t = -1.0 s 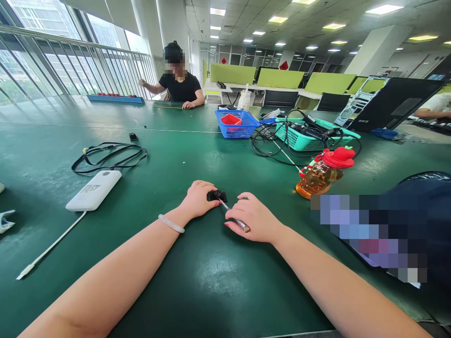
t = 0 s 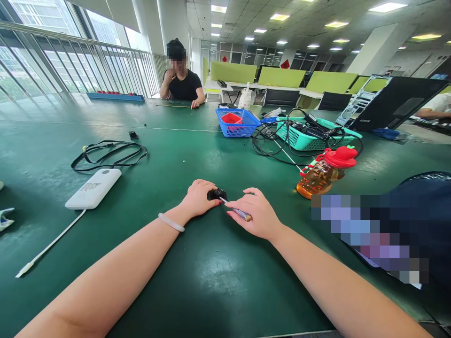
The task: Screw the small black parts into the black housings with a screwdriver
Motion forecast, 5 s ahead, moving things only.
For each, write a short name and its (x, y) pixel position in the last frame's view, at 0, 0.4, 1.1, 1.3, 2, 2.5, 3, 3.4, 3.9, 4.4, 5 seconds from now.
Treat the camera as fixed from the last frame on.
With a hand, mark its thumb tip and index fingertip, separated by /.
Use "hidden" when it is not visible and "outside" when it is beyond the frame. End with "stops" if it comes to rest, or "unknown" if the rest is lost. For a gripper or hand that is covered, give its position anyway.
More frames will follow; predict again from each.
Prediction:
silver screwdriver: (236, 210) (239, 206) (240, 211) (240, 210) (247, 195) (248, 193) (251, 194) (251, 195) (252, 194) (256, 200) (247, 204)
flat black housing: (216, 195) (216, 195) (216, 195) (216, 195) (217, 195) (222, 204) (226, 209) (224, 206) (224, 204) stops
left hand: (220, 201)/(218, 191) (220, 202)/(219, 191) (221, 202)/(218, 191) (221, 202)/(218, 191) (221, 203)/(219, 192) (225, 213)/(226, 200) (226, 217)/(230, 204) (226, 210)/(231, 200) (223, 208)/(231, 200) (226, 207)/(227, 197) (226, 210)/(227, 197)
right hand: (229, 211)/(227, 208) (231, 207)/(229, 205) (232, 208)/(231, 211) (233, 208)/(231, 212) (241, 191)/(242, 197) (245, 184)/(244, 193) (251, 179)/(249, 193) (251, 178)/(251, 193) (252, 177)/(252, 193) (249, 182)/(254, 202) (237, 200)/(240, 211)

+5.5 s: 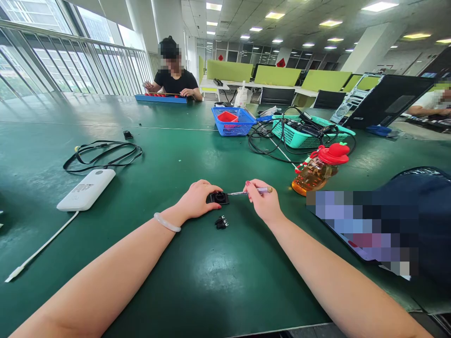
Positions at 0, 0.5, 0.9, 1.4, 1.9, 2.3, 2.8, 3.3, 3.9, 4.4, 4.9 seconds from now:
silver screwdriver: (251, 192) (249, 193) (237, 209) (248, 194) (249, 183) (253, 190) (255, 194) (259, 191) (254, 193) (251, 195) (251, 195)
flat black housing: (218, 198) (218, 199) (218, 199) (218, 199) (219, 196) hidden hidden hidden (38, 268) (42, 264) (46, 260)
square black socket piece: hidden hidden hidden hidden (220, 198) (220, 198) (223, 205) (168, 219) (83, 241) stops
left hand: (220, 206)/(223, 192) (220, 206)/(223, 193) (223, 208)/(224, 194) (221, 205)/(223, 193) (216, 190)/(222, 179) (211, 189)/(211, 184) (232, 217)/(235, 195) (213, 254)/(223, 246) (65, 250)/(69, 228) unknown
right hand: (245, 183)/(244, 196) (242, 184)/(244, 196) (227, 207)/(230, 214) (240, 185)/(242, 198) (243, 185)/(242, 184) (253, 177)/(253, 189) (254, 177)/(254, 191) (260, 174)/(259, 188) (254, 177)/(254, 189) (249, 178)/(252, 192) (248, 179)/(252, 192)

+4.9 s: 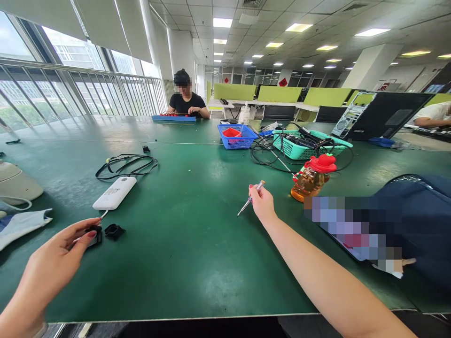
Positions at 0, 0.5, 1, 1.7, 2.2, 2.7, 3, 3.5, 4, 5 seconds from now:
flat black housing: (92, 237) (92, 237) (92, 237) hidden hidden hidden (89, 246) hidden hidden hidden
left hand: (90, 228)/(97, 219) (96, 223)/(111, 215) (91, 223)/(95, 214) (116, 220)/(118, 217) (120, 228)/(121, 219) (104, 239)/(108, 223) (88, 249)/(96, 236) (106, 218)/(111, 208) (111, 229)/(114, 221) (116, 228)/(114, 220)

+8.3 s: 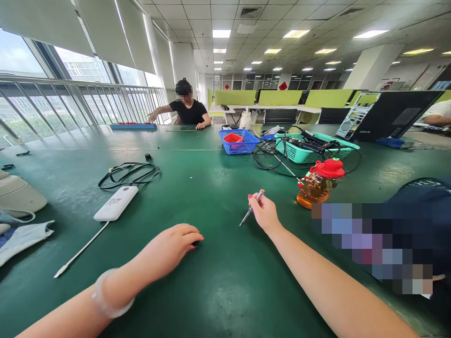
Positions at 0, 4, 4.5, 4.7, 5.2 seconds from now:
silver screwdriver: (252, 207) (241, 210) stops
right hand: (248, 195)/(250, 206) (237, 208)/(237, 214) (237, 208)/(236, 214) (236, 208)/(236, 213) (233, 210)/(231, 211)

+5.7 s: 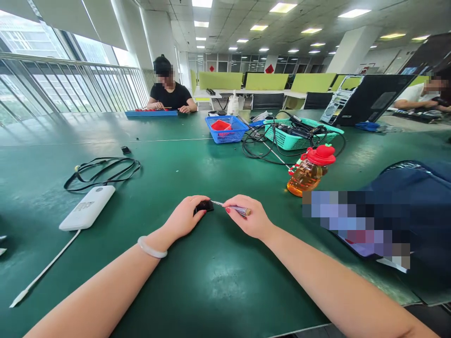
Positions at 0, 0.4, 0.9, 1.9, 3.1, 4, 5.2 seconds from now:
silver screwdriver: (232, 207) (230, 217) (225, 221) (223, 225) (227, 215) (229, 209) (230, 201)
right hand: (228, 208)/(223, 210) (225, 218)/(221, 222) (223, 223)/(217, 224) (221, 228)/(217, 229) (223, 219)/(217, 219) (224, 210)/(219, 209) (228, 205)/(230, 201)

